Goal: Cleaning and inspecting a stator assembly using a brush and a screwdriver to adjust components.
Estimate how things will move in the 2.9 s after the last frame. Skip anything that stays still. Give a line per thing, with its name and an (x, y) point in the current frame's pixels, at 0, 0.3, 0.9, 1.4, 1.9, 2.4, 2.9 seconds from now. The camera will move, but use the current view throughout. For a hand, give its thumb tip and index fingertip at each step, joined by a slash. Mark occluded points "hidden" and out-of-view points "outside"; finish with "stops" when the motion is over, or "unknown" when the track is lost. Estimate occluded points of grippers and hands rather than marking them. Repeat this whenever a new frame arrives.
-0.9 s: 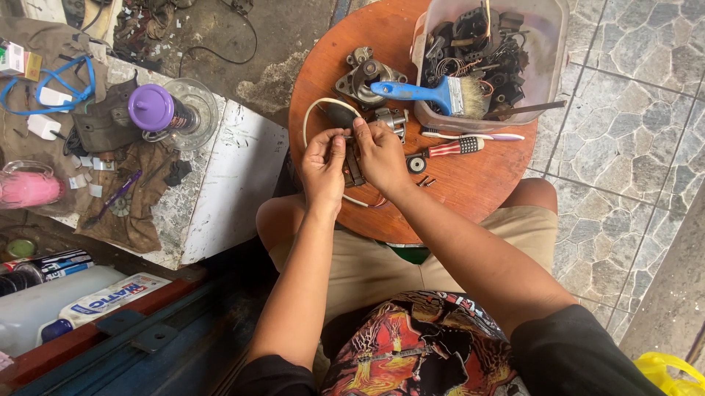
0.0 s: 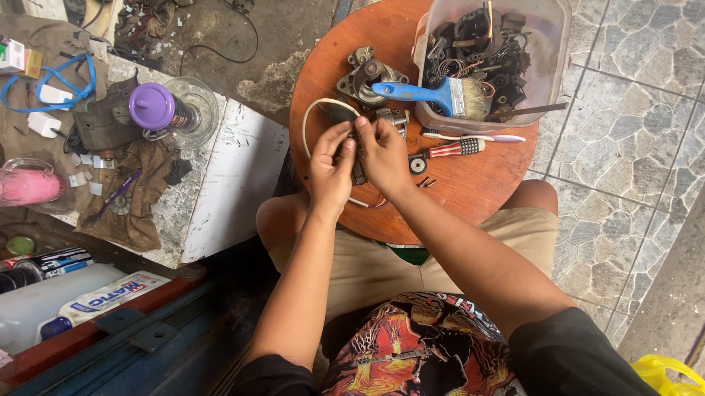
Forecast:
metal stator assembly with white cable: (357, 167) (365, 166) (392, 187) (416, 196) stops
small dark screw: hidden hidden hidden (419, 177) (410, 180) (415, 188) (416, 192)
left hand: (354, 140)/(347, 122) (378, 191)/(358, 134) (402, 205)/(399, 173) (422, 185)/(413, 163) (406, 186)/(405, 177) (412, 192)/(413, 181) (413, 197)/(410, 190)
right hand: (362, 121)/(366, 144) (374, 115)/(373, 139) (402, 154)/(403, 164) (422, 167)/(428, 166) (407, 188)/(414, 170) (424, 188)/(427, 188) (431, 194)/(433, 197)

